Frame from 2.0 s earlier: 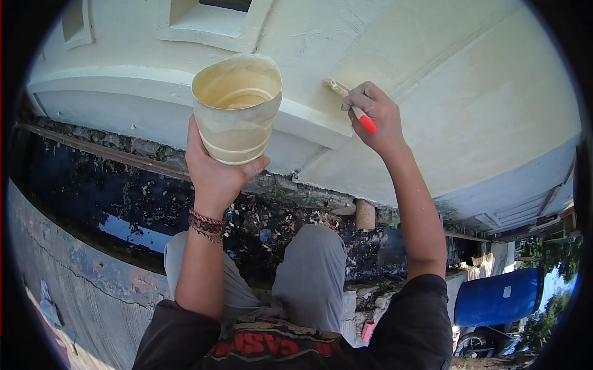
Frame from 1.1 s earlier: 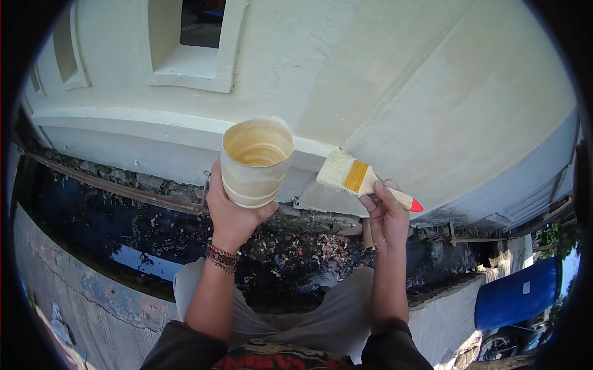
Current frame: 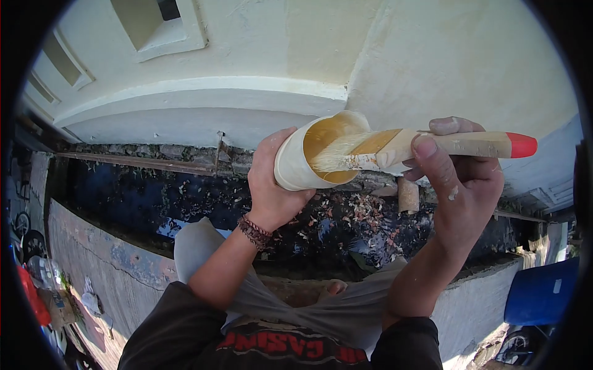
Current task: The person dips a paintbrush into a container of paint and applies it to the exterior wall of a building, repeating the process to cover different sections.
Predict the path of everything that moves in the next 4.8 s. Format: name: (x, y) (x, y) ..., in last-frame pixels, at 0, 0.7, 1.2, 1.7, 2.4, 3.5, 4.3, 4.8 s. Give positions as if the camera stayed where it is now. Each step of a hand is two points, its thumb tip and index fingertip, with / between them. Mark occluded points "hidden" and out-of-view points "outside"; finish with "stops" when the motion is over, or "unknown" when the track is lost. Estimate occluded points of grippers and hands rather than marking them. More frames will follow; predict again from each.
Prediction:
cream plastic paint cup: (315, 153) (306, 170) (310, 160) (319, 152) (310, 147) (268, 114) (242, 113) (242, 112)
wooden paintbrush with red tip: (412, 148) (355, 151) (385, 151) (365, 162) (381, 137) (378, 68) hidden hidden
left hand: (314, 180)/(293, 132) (315, 173)/(279, 131) (319, 173)/(287, 130) (320, 180)/(296, 127) (312, 177)/(291, 120) (279, 153)/(241, 102) (255, 152)/(212, 103) (255, 151)/(212, 104)
right hand: (420, 139)/(434, 119) (316, 168)/(342, 134) (354, 164)/(380, 126) (360, 187)/(365, 165) (371, 151)/(390, 123) (403, 71)/(398, 61) unknown

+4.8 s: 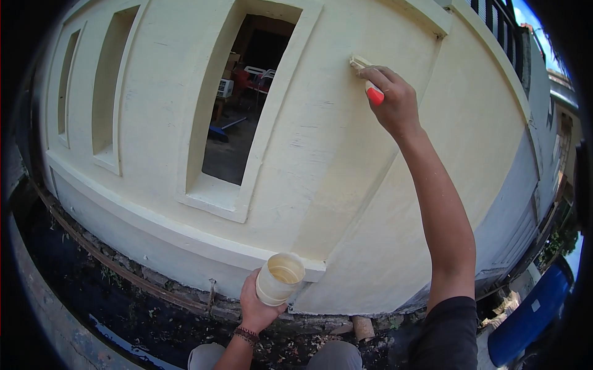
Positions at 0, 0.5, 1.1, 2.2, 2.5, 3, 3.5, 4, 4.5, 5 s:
cream plastic paint cup: (280, 279) (275, 279) (275, 279) (254, 274) (255, 273) (256, 274) (239, 269) (236, 269) (233, 269) (228, 267)
wooden paintbrush with red tip: (365, 78) (389, 23) (357, 90) (377, 90) (321, 188) (315, 206) (291, 245) (297, 248) (306, 221) (291, 245)
left hand: (285, 302)/(261, 271) (280, 301)/(258, 270) (280, 301)/(256, 269) (265, 297)/(236, 265) (266, 297)/(238, 265) (267, 299)/(237, 266) (255, 295)/(221, 262) unknown
right hand: (370, 88)/(360, 79) (387, 31)/(380, 21) (358, 106)/(350, 99) (369, 102)/(364, 95) (330, 185)/(322, 183) (326, 197)/(316, 196) (302, 237)/(296, 235) (303, 247)/(297, 244) (311, 228)/(305, 225) (297, 250)/(291, 248)

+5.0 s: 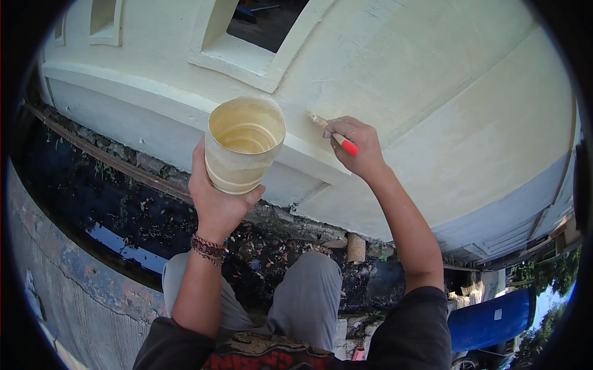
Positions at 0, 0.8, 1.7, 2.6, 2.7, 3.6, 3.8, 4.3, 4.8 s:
cream plastic paint cup: (244, 145) hidden (240, 141) (233, 138) (234, 139) (234, 138) (230, 137) (250, 138) (267, 145)
wooden paintbrush with red tip: (332, 132) (322, 143) (336, 132) (354, 128) (328, 135) (309, 154) (352, 133) (394, 83) (316, 180)
right hand: (337, 140)/(331, 135) (327, 150)/(321, 145) (331, 144)/(328, 137) (336, 140)/(334, 136) (325, 151)/(322, 147) (319, 155)/(313, 148) (338, 143)/(335, 138) (388, 87)/(389, 81) (316, 187)/(313, 181)

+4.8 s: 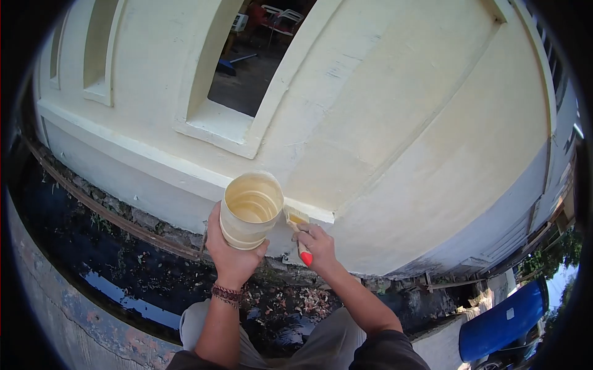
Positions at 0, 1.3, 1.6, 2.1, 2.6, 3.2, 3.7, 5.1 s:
cream plastic paint cup: (251, 211) (301, 231) (297, 229) (280, 228) (280, 230) (284, 227) (248, 219) (318, 262)
wooden paintbrush with red tip: (299, 234) (346, 266) (439, 149) (421, 56) outside hidden (338, 264) (373, 265)
left hand: (265, 240)/(226, 201) (324, 261)/(295, 227) (315, 258)/(288, 223) (303, 261)/(269, 219) (306, 265)/(267, 222) (297, 258)/(267, 219) (270, 255)/(235, 214) (311, 270)/(312, 248)
right hand: (300, 240)/(297, 235) (347, 266)/(352, 261) (434, 156)/(443, 152) (425, 66)/(421, 63) (450, 11)/(447, 3) outside (343, 261)/(350, 256) (381, 262)/(378, 258)

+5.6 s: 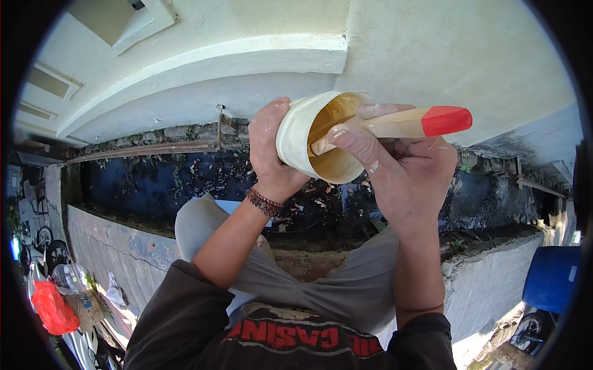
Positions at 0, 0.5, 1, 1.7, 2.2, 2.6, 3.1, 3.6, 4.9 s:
cream plastic paint cup: (317, 136) (317, 144) (317, 149) (323, 153) (328, 134) (326, 129) (326, 145) (327, 160) (315, 132)
wooden paintbrush with red tip: (380, 128) (363, 140) (379, 172) (387, 192) (388, 173) (383, 165) (411, 147) (387, 146) (402, 137)
left hand: (328, 148)/(286, 103) (328, 155)/(282, 110) (324, 161)/(275, 109) (330, 164)/(285, 115) (324, 165)/(295, 101) (322, 178)/(299, 102) (315, 174)/(308, 113) (315, 181)/(311, 122) (306, 175)/(294, 101)
right hand: (340, 131)/(359, 113) (313, 161)/(340, 123) (339, 193)/(358, 154) (379, 221)/(388, 200) (382, 189)/(387, 173) (371, 182)/(374, 158) (426, 149)/(442, 122) (403, 128)/(401, 117) (391, 154)/(421, 115)

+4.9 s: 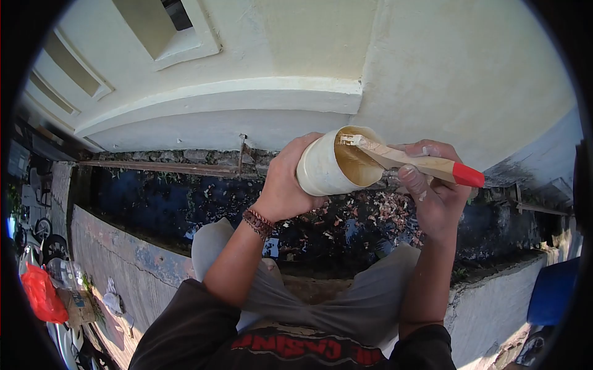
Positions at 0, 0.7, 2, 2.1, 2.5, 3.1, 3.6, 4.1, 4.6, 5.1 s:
cream plastic paint cup: (336, 161) (336, 149) (251, 111) (248, 112) (248, 111) (241, 113) (240, 112) (243, 111) stops
wooden paintbrush with red tip: (403, 160) (407, 121) hidden hidden hidden hidden hidden hidden hidden hidden
left hand: (327, 196)/(322, 135) (335, 188)/(313, 127) (263, 147)/(227, 106) (260, 148)/(228, 107) (261, 147)/(229, 108) (253, 148)/(222, 107) (252, 148)/(220, 107) (255, 148)/(223, 107) stops
right hand: (396, 172)/(416, 144) (440, 127)/(423, 122) unknown

